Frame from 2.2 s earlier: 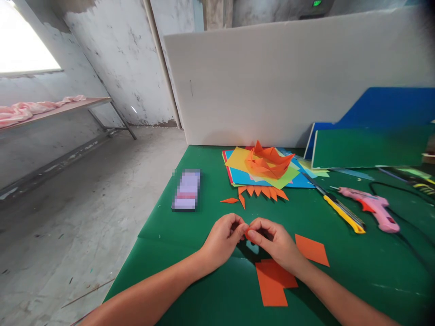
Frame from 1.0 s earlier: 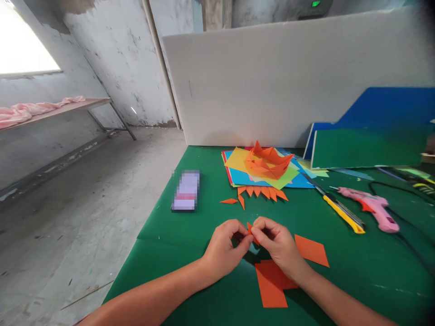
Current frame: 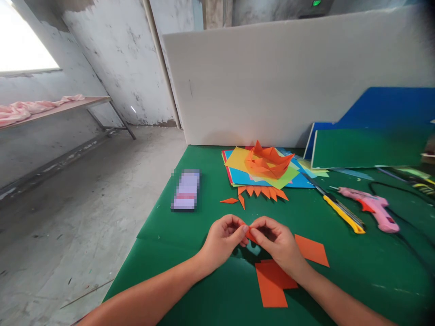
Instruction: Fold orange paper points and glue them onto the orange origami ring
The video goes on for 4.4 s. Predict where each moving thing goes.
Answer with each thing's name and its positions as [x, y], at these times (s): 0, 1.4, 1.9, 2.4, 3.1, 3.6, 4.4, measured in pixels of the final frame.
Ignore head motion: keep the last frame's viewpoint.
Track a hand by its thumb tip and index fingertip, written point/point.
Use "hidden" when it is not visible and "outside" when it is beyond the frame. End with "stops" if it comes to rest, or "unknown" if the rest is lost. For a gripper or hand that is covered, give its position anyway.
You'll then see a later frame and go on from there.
left hand: [253, 226]/[245, 230] [248, 230]/[244, 235] [253, 231]/[245, 235] [249, 232]/[243, 234] [244, 220]/[242, 232] [252, 230]/[243, 234] [249, 222]/[243, 228]
right hand: [251, 228]/[251, 234] [254, 238]/[245, 236] [251, 232]/[252, 236] [253, 232]/[254, 237] [252, 234]/[255, 240] [252, 234]/[255, 240] [253, 228]/[253, 233]

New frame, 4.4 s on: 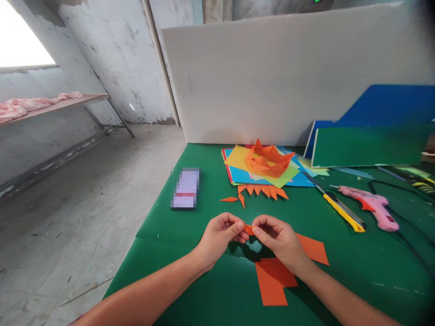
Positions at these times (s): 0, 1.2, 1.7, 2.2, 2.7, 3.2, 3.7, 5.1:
left hand: [249, 221]/[243, 227] [248, 231]/[239, 235] [250, 230]/[243, 237] [252, 234]/[246, 239] [247, 236]/[243, 240] [246, 237]/[243, 242] [240, 237]/[240, 240] [250, 230]/[244, 234]
right hand: [253, 227]/[254, 232] [250, 234]/[249, 238] [252, 231]/[253, 234] [251, 231]/[254, 231] [250, 231]/[256, 234] [249, 230]/[257, 234] [248, 230]/[252, 232] [254, 223]/[263, 227]

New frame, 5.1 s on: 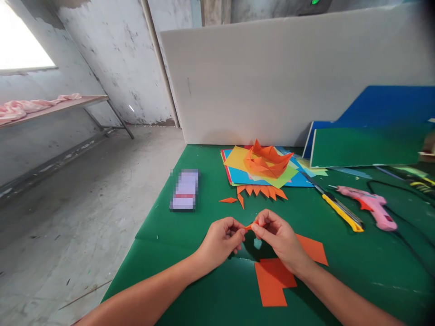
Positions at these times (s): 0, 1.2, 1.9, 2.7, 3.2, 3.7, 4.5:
small folded orange paper point: [248, 227] [247, 229] [256, 233] [255, 231] [252, 232] stops
left hand: [249, 231]/[243, 235] [245, 228]/[242, 232] [249, 227]/[244, 234] [251, 230]/[241, 233] [244, 237]/[239, 237] [245, 238]/[240, 239] [240, 240]/[241, 241]
right hand: [252, 224]/[262, 227] [250, 230]/[248, 232] [250, 234]/[250, 232] [250, 232]/[249, 230] [247, 236]/[244, 228] [247, 236]/[246, 224] [248, 232]/[250, 228]

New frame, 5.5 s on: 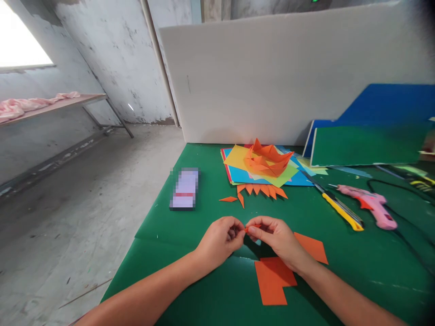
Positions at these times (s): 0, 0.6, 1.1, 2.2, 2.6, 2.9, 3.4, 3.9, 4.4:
small folded orange paper point: [248, 229] [245, 230] [246, 226] [229, 203] stops
notched orange paper sheet: [274, 280] [274, 280] [274, 280] [272, 278] [270, 275] [270, 275] [278, 271] [249, 230] [246, 230]
left hand: [242, 234]/[243, 235] [237, 226]/[239, 234] [239, 223]/[239, 230] [221, 205]/[227, 205] [224, 209]/[234, 207] [234, 222]/[244, 222] [272, 317]/[286, 296] [255, 262]/[259, 234] [244, 231]/[248, 220]
right hand: [248, 227]/[246, 229] [247, 231]/[247, 236] [249, 224]/[250, 229] [263, 281]/[252, 264] [261, 271]/[258, 270] [259, 269]/[259, 271] [254, 226]/[254, 232] [258, 224]/[246, 214] [255, 230]/[243, 225]

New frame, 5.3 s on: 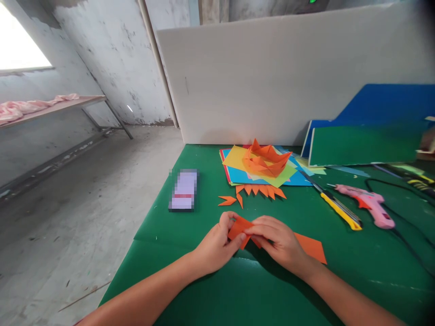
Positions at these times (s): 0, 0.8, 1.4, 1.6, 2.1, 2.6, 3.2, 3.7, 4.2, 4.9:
notched orange paper sheet: [243, 231] [245, 233] [250, 233] [250, 235] [250, 235] [253, 234] [254, 232] [252, 231] stops
left hand: [245, 235]/[240, 221] [246, 242]/[239, 235] [245, 236]/[243, 235] [246, 236]/[243, 234] [245, 231]/[241, 230] [247, 234]/[247, 233] [248, 232]/[244, 236] [249, 231]/[244, 235] [244, 231]/[247, 231] [243, 230]/[244, 223]
right hand: [253, 234]/[244, 235] [253, 238]/[246, 238] [250, 230]/[248, 217] [250, 229]/[248, 229] [250, 228]/[247, 229] [251, 229]/[250, 231] [246, 235]/[247, 236] [249, 231]/[252, 237] [250, 229]/[261, 238] [247, 231]/[257, 239]

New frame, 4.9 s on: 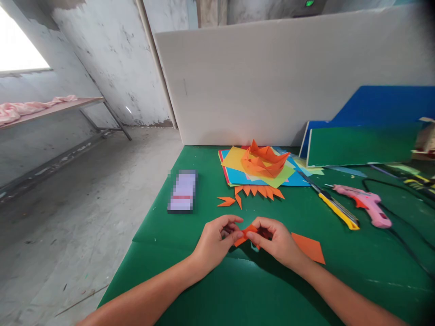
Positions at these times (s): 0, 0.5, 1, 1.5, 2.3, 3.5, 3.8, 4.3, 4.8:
notched orange paper sheet: [249, 235] [248, 234] [249, 234] [250, 232] [256, 229] [266, 239] [269, 234] hidden hidden
small torn orange paper piece: hidden hidden hidden hidden [222, 223] [237, 223] [238, 226] [241, 232] [242, 236]
left hand: [242, 231]/[243, 224] [242, 234]/[243, 231] [241, 234]/[247, 238] [247, 240]/[243, 237] [235, 222]/[233, 216] [239, 227]/[235, 222] [239, 231]/[238, 227] [247, 238]/[242, 228] [249, 243]/[242, 227]
right hand: [246, 232]/[256, 240] [246, 231]/[260, 241] [246, 231]/[259, 242] [246, 232]/[256, 241] [259, 218]/[272, 228] [256, 235]/[257, 242] [255, 229]/[249, 221] [250, 233]/[243, 226] [248, 235]/[241, 232]

